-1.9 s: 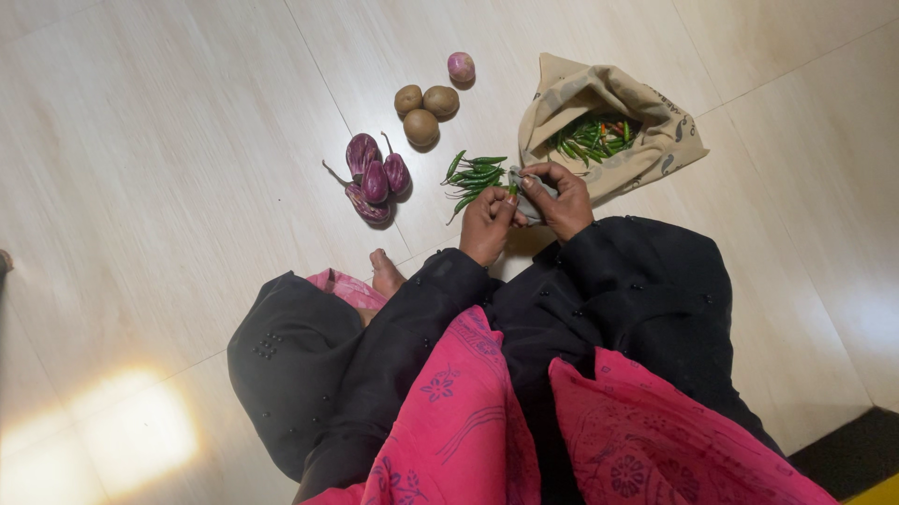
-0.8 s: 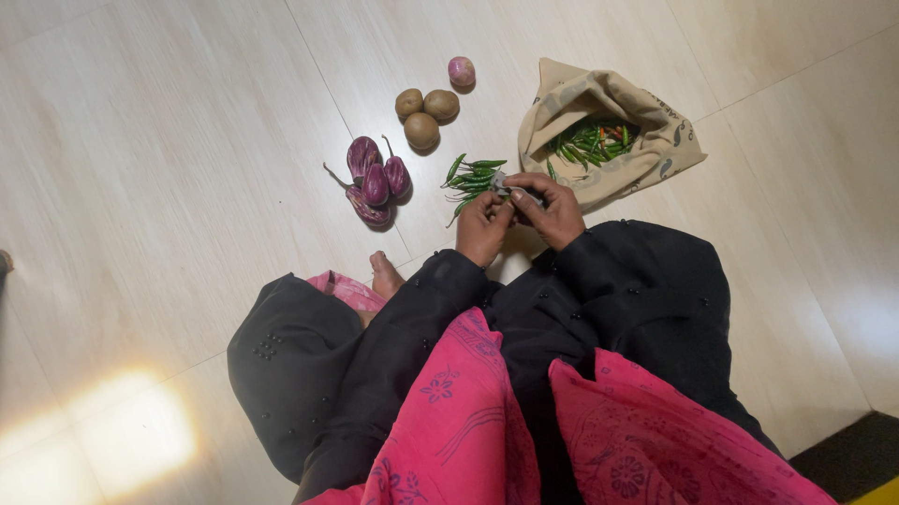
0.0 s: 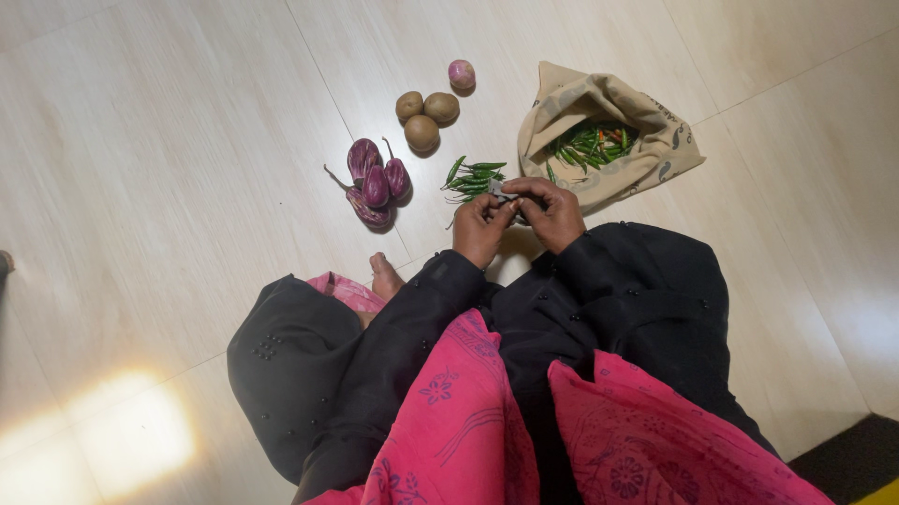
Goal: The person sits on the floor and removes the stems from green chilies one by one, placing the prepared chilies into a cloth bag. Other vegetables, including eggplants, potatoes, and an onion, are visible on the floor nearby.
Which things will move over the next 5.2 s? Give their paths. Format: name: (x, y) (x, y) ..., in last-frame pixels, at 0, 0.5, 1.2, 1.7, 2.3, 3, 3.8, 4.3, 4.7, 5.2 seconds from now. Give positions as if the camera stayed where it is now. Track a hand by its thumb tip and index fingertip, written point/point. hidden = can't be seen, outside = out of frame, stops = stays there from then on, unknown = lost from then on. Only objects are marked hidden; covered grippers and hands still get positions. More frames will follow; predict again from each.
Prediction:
small grey cloth: (499, 189) (502, 191) (507, 224) (585, 175) hidden hidden hidden (559, 206) (534, 201) (506, 190)
green chili: (504, 199) (502, 198) (475, 198) (483, 200) hidden hidden hidden hidden hidden hidden
green chili: hidden hidden hidden hidden hidden hidden hidden (549, 170) (507, 184) (492, 193)
left hand: (514, 204)/(509, 213) (508, 205)/(506, 207) (475, 195)/(472, 194) (481, 197)/(472, 182) (488, 198)/(486, 186) (495, 200)/(495, 191) (497, 198)/(496, 188) (505, 191)/(509, 184) (509, 202)/(509, 184) (493, 207)/(493, 182)
right hand: (521, 201)/(507, 190) (521, 202)/(509, 190) (515, 228)/(511, 220) (603, 168)/(580, 165) (570, 150)/(558, 123) (615, 157)/(609, 137) (572, 163)/(573, 149) (560, 168)/(554, 165) (548, 170)/(534, 170) (507, 202)/(502, 175)

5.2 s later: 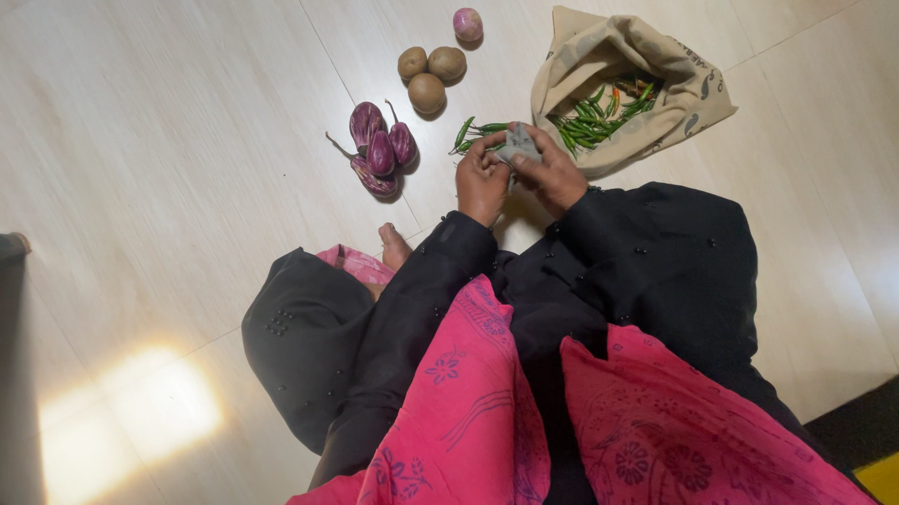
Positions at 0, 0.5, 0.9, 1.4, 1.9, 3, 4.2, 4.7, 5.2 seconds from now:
small grey cloth: (518, 146) (551, 121) (534, 139) (529, 142) (529, 149) (524, 146) (525, 160) (560, 126) (675, 95)
green chili: (503, 150) (506, 135) (502, 128) (510, 137) (508, 140) (510, 141) (504, 143) (498, 129) (497, 127)
left hand: (505, 165)/(505, 137) (499, 148)/(501, 133) (487, 135)/(492, 124) (505, 147)/(505, 138) (500, 141)/(501, 138) (501, 143)/(503, 138) (493, 138)/(493, 141) (482, 130)/(480, 135) (476, 127)/(473, 136)
right hand: (519, 158)/(514, 128) (548, 131)/(557, 101) (545, 151)/(523, 133) (530, 150)/(517, 121) (532, 156)/(515, 132) (520, 163)/(521, 150) (526, 171)/(517, 157) (554, 131)/(552, 121) (662, 96)/(662, 88)

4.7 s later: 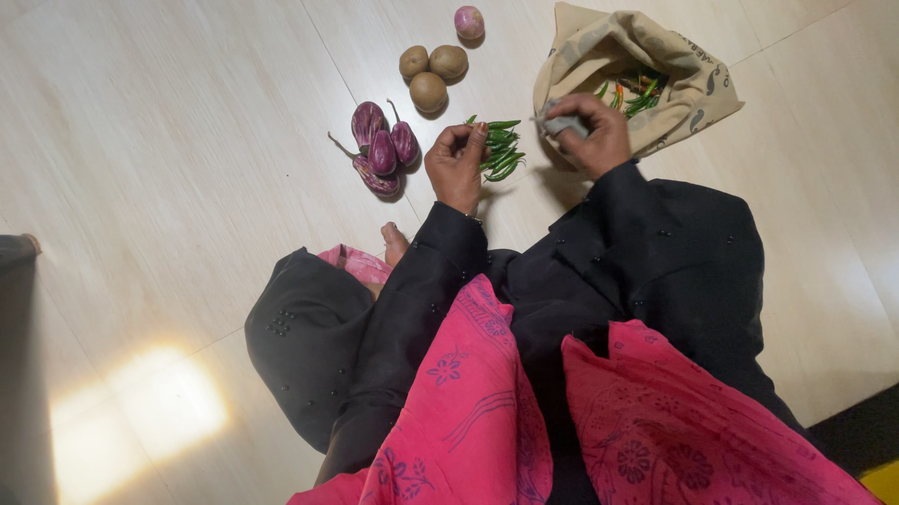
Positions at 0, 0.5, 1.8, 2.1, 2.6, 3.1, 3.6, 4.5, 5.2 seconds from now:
small grey cloth: (562, 123) (679, 92) (636, 81) (634, 88) (629, 99) (550, 183) (667, 103) hidden (637, 100)
green chili: (499, 126) (497, 124) (507, 151) hidden hidden hidden hidden hidden hidden
light green chili: hidden hidden hidden hidden (616, 69) (517, 137) (525, 157) hidden hidden
left hand: (482, 128)/(481, 133) (477, 125)/(474, 133) (486, 158)/(496, 148) (494, 159)/(491, 148) (499, 148)/(497, 141) (523, 143)/(529, 143) (519, 161)/(525, 149) (530, 225)/(535, 211) (506, 185)/(509, 176)
right hand: (555, 129)/(553, 119) (666, 92)/(665, 85) (635, 96)/(635, 75) (636, 106)/(638, 82) (618, 107)/(608, 86) (545, 192)/(528, 167) (645, 103)/(659, 106) (611, 134)/(601, 120) (605, 91)/(604, 90)

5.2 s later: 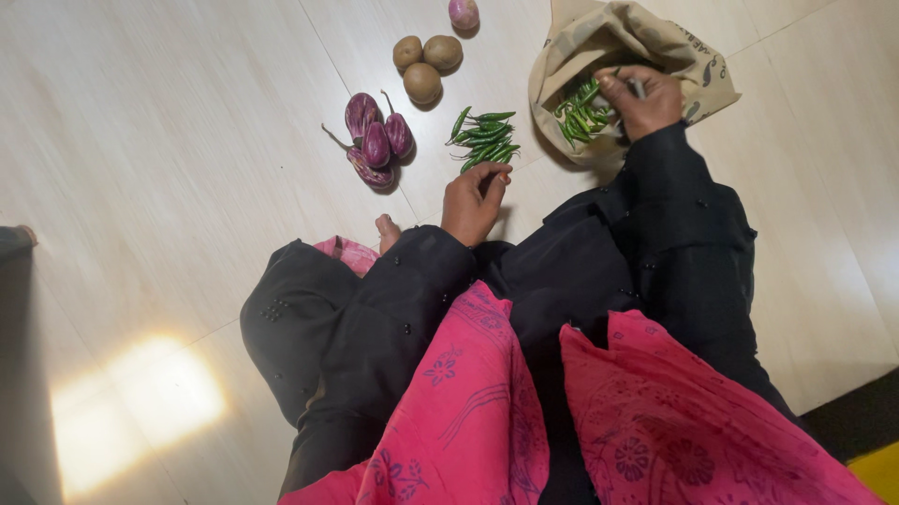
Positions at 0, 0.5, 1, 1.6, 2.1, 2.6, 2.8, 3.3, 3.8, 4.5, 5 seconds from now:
small grey cloth: (636, 88) (536, 190) (523, 148) (492, 153) (510, 147) (508, 148) (495, 153) (503, 139) (498, 139) (507, 138) (512, 147)
light green chili: hidden (508, 168) (488, 156) (484, 161) (467, 128) (491, 148) (488, 160) (487, 153) (493, 160) stops
left hand: (503, 176)/(506, 167) (508, 177)/(509, 160) (482, 164)/(486, 151) (479, 161)/(485, 151) (464, 150)/(467, 135) (486, 158)/(493, 158) (482, 156)/(488, 160) (479, 158)/(484, 161) (486, 163)/(487, 166) (483, 159)/(486, 162) (482, 156)/(486, 158)
right hand: (604, 79)/(602, 79) (512, 151)/(509, 147) (533, 143)/(530, 116) (498, 169)/(490, 151) (516, 151)/(509, 134) (510, 152)/(504, 132) (500, 166)/(490, 148) (506, 159)/(496, 139) (504, 164)/(493, 144) (512, 150)/(502, 131) (510, 156)/(500, 133)

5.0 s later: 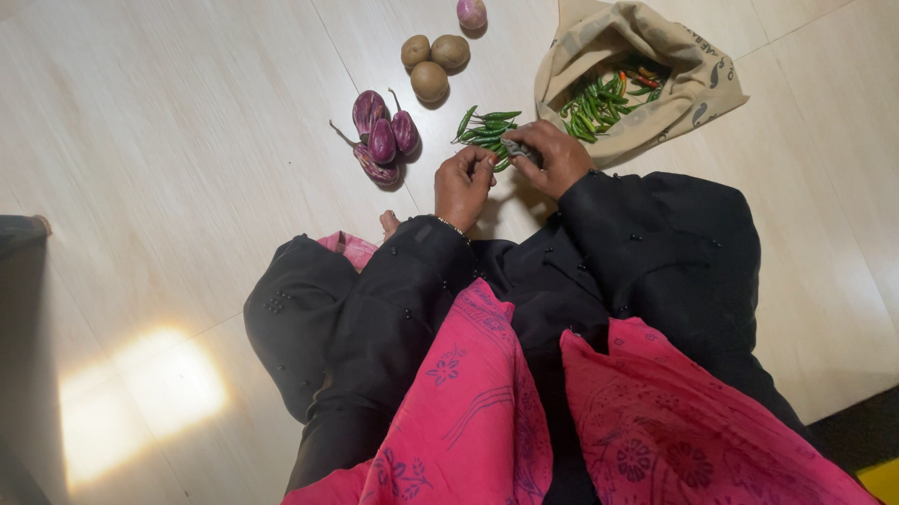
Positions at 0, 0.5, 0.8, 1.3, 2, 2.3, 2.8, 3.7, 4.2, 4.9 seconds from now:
small grey cloth: (520, 150) (542, 142) (517, 153) (510, 167) (513, 165) (519, 170) (522, 165) (500, 175) (520, 157) (511, 145)
left hand: (489, 158)/(494, 161) (489, 154)/(493, 154) (498, 165)/(498, 165) (498, 157)/(495, 157) (494, 159)/(494, 161) (496, 161)/(495, 159) (506, 175)/(500, 169) (497, 177)/(497, 170) (502, 170)/(504, 178) (499, 166)/(502, 183)
right hand: (517, 159)/(508, 135) (536, 127)/(537, 112) (508, 156)/(505, 139) (505, 182)/(498, 120) (504, 180)/(496, 129) (507, 166)/(507, 127) (513, 158)/(515, 122) (517, 182)/(491, 161) (524, 170)/(503, 145) (517, 150)/(509, 145)

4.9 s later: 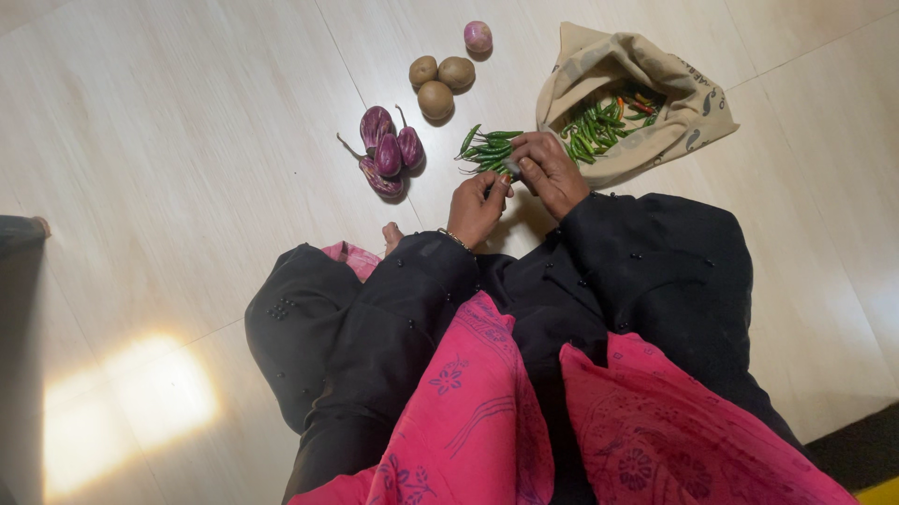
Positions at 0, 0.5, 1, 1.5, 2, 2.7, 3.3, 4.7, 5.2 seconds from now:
small grey cloth: (517, 160) (523, 174) (527, 169) (532, 168) (526, 177) (509, 181) (527, 180) (530, 182) (538, 178)
left hand: (504, 179)/(506, 196) (491, 165)/(495, 188) (504, 184)/(497, 190) (500, 183)/(496, 189) (498, 182)/(496, 185) (498, 184)/(506, 190) (501, 188)/(506, 190) (501, 186)/(503, 189) (497, 181)/(501, 184)
right hand: (522, 165)/(515, 160) (513, 178)/(514, 169) (515, 169)/(515, 157) (521, 171)/(520, 160) (515, 179)/(514, 168) (508, 186)/(502, 171) (508, 183)/(505, 172) (510, 184)/(512, 174) (517, 180)/(517, 172)

